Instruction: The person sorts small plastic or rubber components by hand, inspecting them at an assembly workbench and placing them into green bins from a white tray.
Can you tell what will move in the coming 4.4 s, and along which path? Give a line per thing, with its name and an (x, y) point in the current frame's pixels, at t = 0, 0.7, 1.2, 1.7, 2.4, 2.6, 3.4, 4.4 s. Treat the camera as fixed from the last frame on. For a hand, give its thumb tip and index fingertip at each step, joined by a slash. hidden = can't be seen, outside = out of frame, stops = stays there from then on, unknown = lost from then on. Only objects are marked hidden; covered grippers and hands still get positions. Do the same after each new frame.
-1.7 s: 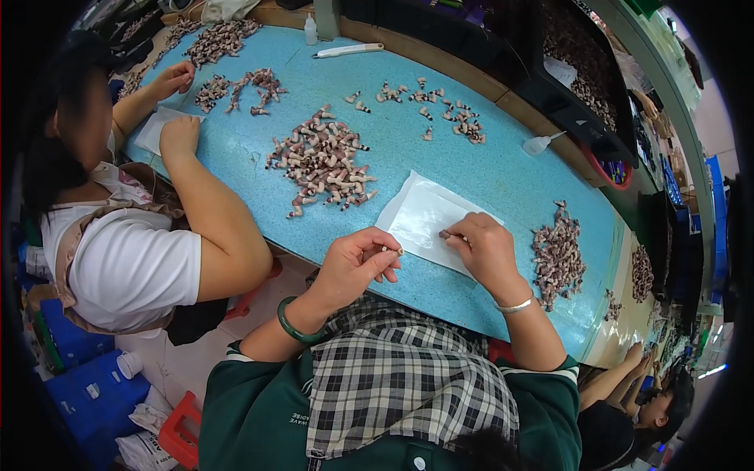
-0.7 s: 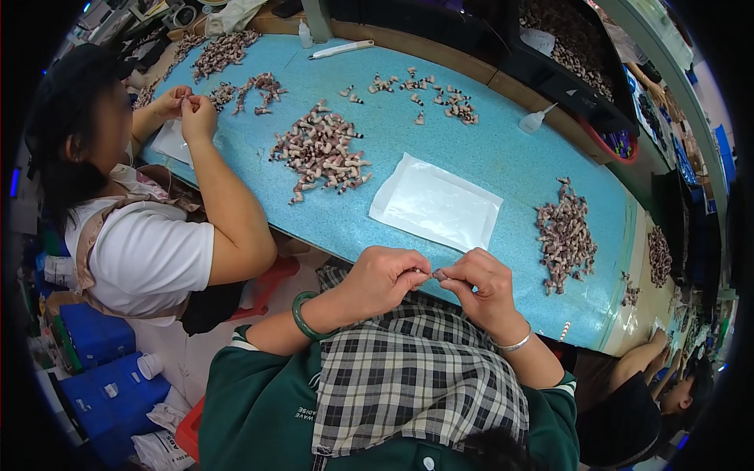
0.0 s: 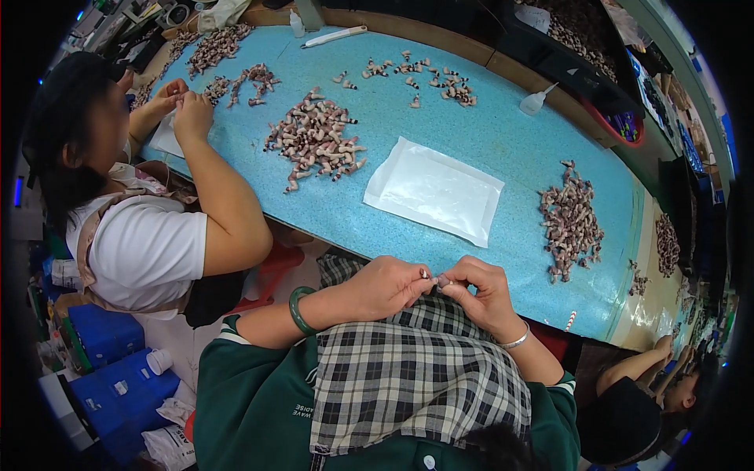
small cream figurine limb with dark tip: (426, 276) (430, 296) (433, 281) hidden hidden hidden hidden hidden
small gray-mauve figurine body part: (443, 281) (441, 299) (449, 286) hidden hidden hidden hidden hidden
small cream figurine limb with dark tip: (349, 84) (349, 84) (349, 84) (349, 84) hidden hidden (385, 212) (419, 252)
small gray-mauve figurine body part: hidden hidden hidden hidden (516, 252) (517, 255) (455, 199) (438, 252)
left hand: (431, 285)/(420, 290) (429, 306)/(412, 303) (429, 281)/(419, 287) (282, 126)/(293, 128) (343, 92)/(346, 82) (349, 89)/(354, 78) (389, 221)/(391, 213) (414, 254)/(420, 251)
right hand: (442, 288)/(444, 281) (439, 307)/(445, 302) (453, 294)/(457, 282) (551, 276)/(556, 270) (518, 262)/(523, 250) (518, 262)/(521, 250) (461, 204)/(465, 200) (436, 259)/(437, 250)

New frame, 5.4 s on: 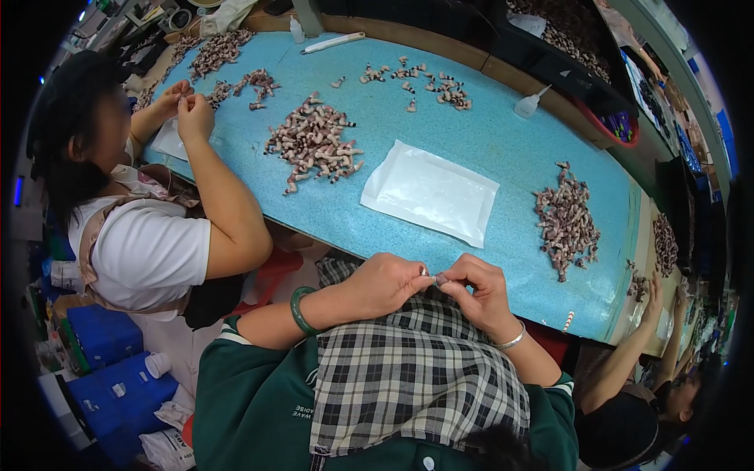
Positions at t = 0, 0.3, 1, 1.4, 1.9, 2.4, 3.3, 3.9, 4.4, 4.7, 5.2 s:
small cream figurine limb with dark tip: (425, 274) (427, 289) (435, 283) (448, 281) (448, 289) hidden hidden hidden hidden hidden hidden
small gray-mauve figurine body part: (441, 279) (438, 292) (446, 286) (454, 281) (455, 287) hidden hidden hidden hidden hidden hidden
small gray-mauve figurine body part: hidden hidden hidden hidden hidden hidden hidden (492, 237) (538, 249) (519, 263) (521, 261)
left hand: (430, 282)/(416, 284) (429, 299)/(411, 296) (437, 294)/(417, 293) (445, 293)/(427, 288) (439, 297)/(426, 289) (292, 143)/(310, 151) (333, 86)/(334, 81) (402, 156)/(407, 151) (465, 238)/(469, 231) (468, 238)/(475, 232) (469, 242)/(476, 235)
right hand: (440, 287)/(442, 279) (438, 298)/(442, 293) (444, 292)/(447, 284) (453, 288)/(450, 279) (450, 294)/(450, 281) (545, 253)/(545, 244) (519, 260)/(520, 252) (494, 243)/(491, 237) (539, 254)/(539, 246) (520, 270)/(520, 262) (520, 269)/(522, 260)

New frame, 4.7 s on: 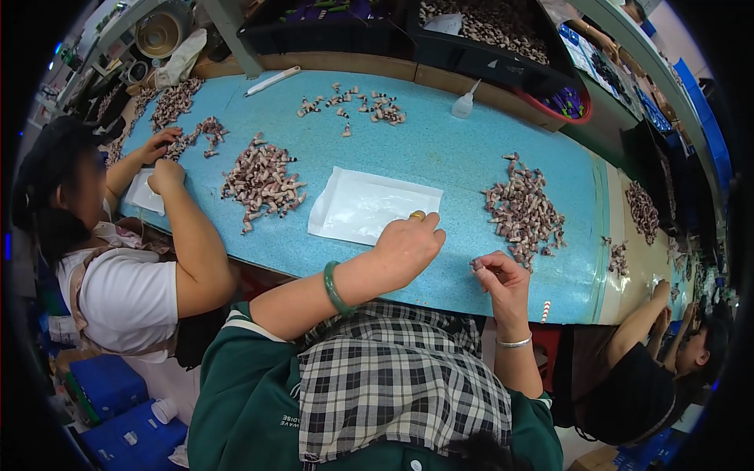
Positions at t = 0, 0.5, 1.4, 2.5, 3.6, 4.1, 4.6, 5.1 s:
small cream figurine limb with dark tip: hidden hidden (353, 262) (366, 263) (392, 278) (385, 301) stops
small gray-mauve figurine body part: (477, 264) (479, 262) (403, 221) (387, 260) (406, 278) (398, 301) stops
left hand: (421, 248)/(428, 241) (424, 252)/(430, 244) (349, 265)/(355, 260) (359, 265)/(364, 262) (381, 284)/(381, 281) (388, 309)/(377, 307) (389, 313)/(375, 311) (391, 307)/(380, 310)
right hand: (478, 271)/(478, 262) (479, 270)/(479, 261) (408, 228)/(407, 221) (387, 266)/(385, 258) (405, 285)/(403, 278) (397, 306)/(399, 296) (400, 309)/(401, 302) (403, 306)/(405, 297)

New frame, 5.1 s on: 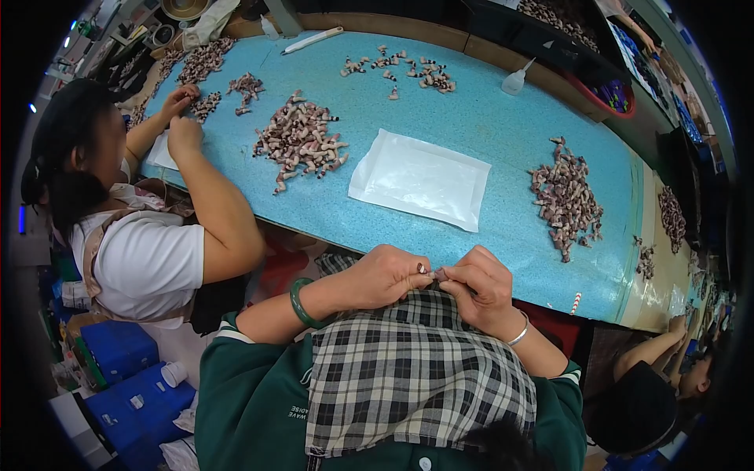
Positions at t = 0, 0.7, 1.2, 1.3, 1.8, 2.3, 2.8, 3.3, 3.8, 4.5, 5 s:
small cream figurine limb with dark tip: (425, 272) (481, 238) (508, 227) (508, 227) (504, 226) (507, 222) (523, 224) (520, 216) (526, 210) (535, 201) (428, 279)
small gray-mauve figurine body part: (442, 276) (493, 244) (517, 236) (517, 236) (515, 233) (517, 230) (531, 234) (527, 224) (533, 218) (543, 208) (451, 279)
white wiping cloth: (206, 26) (206, 26) (206, 26) (206, 26) (206, 26) (206, 26) (206, 26) (206, 26) (214, 19) (153, 11) (238, 267)
left hand: (430, 281)/(417, 284) (413, 221)/(412, 236) (394, 121)/(397, 82) (400, 127)/(403, 85) (409, 159)/(441, 101) (437, 138)/(464, 82) (378, 2)/outside (232, 27)/(234, 21) (227, 23)/(224, 17) outside (200, 268)/(205, 249)
right hand: (443, 282)/(447, 272) (489, 251)/(493, 244) (515, 243)/(519, 236) (515, 242)/(519, 235) (512, 240)/(516, 233) (514, 237)/(518, 230) (529, 239)/(533, 236) (527, 230)/(528, 224) (554, 226)/(554, 221) (544, 208)/(544, 205) (451, 291)/(454, 279)

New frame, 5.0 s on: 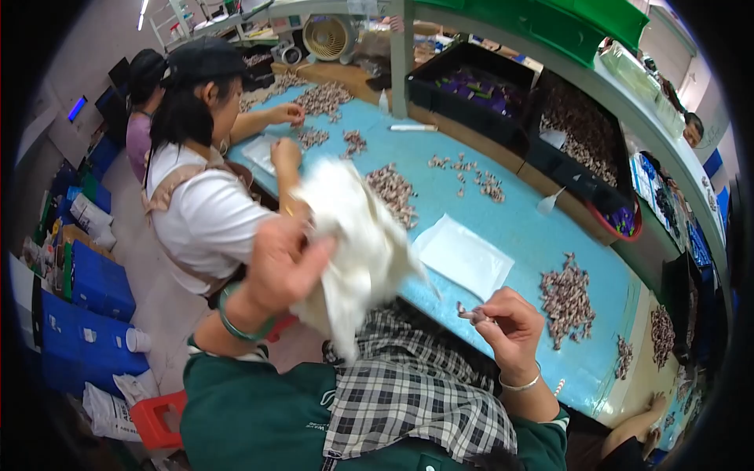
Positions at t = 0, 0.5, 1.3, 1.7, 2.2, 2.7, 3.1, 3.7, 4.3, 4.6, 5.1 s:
small cream figurine limb with dark tip: (463, 312) (408, 339) (409, 331) (424, 324) (424, 334) (438, 323) (432, 326) (437, 323) (451, 308) (440, 313) (434, 321)
small gray-mauve figurine body part: (478, 316) (422, 345) (418, 336) (435, 329) (434, 335) (445, 331) (440, 331) (444, 331) (454, 319) (446, 323) (442, 330)
white wiping cloth: (351, 250) (365, 346) (379, 336) (384, 327) (390, 333) (394, 323) (393, 330) (395, 324) stops
left hand: (327, 235)/(336, 226) (378, 320)/(397, 328) (395, 323)/(392, 322) (405, 317)/(415, 314) (406, 329)/(413, 332) (409, 313)/(420, 313) (417, 324)/(428, 325) (416, 313)/(428, 316) stops
right hand: (476, 325)/(481, 315) (425, 351)/(426, 342) (426, 343)/(424, 334) (436, 336)/(442, 325) (432, 341)/(436, 330) (441, 336)/(447, 326) (441, 336)/(439, 328) (442, 335)/(446, 326) (462, 319)/(455, 319) (449, 324)/(448, 322) (442, 333)/(445, 327)

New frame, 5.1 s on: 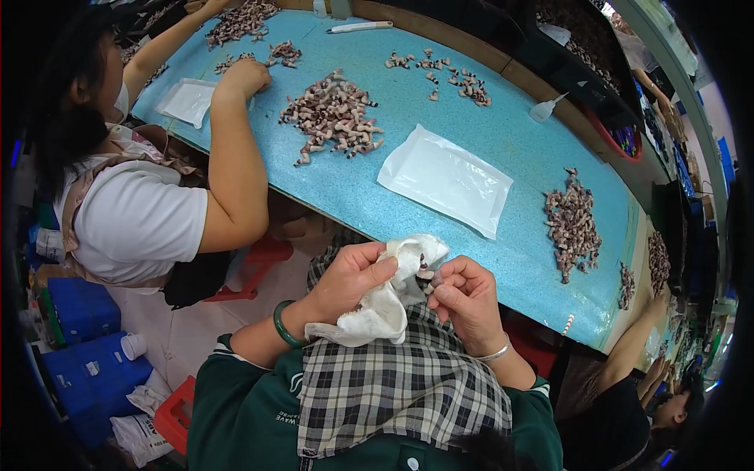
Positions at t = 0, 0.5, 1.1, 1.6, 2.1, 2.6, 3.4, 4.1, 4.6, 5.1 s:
small cream figurine limb with dark tip: (424, 270) (424, 274) (419, 281) (415, 295) (412, 301) (456, 275) (539, 255) (525, 213) (522, 236) (521, 212)
small gray-mauve figurine body part: (436, 280) (435, 280) (429, 285) (425, 300) (422, 304) (465, 284) (542, 266) (531, 224) (528, 248) (527, 228)
white wiping cloth: (383, 297) (387, 302) (386, 308) (386, 318) (386, 319) (368, 266) outside outside stops
left hand: (395, 261)/(410, 261) (406, 273)/(415, 270) (411, 288)/(420, 270) (409, 301)/(415, 293) (409, 307)/(409, 305) (350, 236)/(368, 216) outside outside outside (482, 196)/(503, 174)
right hand: (437, 286)/(439, 276) (437, 286)/(436, 277) (431, 289)/(429, 285) (424, 305)/(423, 303) (420, 309)/(420, 308) (466, 287)/(468, 289) (540, 266)/(540, 270) (533, 225)/(530, 229) (529, 248)/(530, 248) (530, 237)/(525, 228)

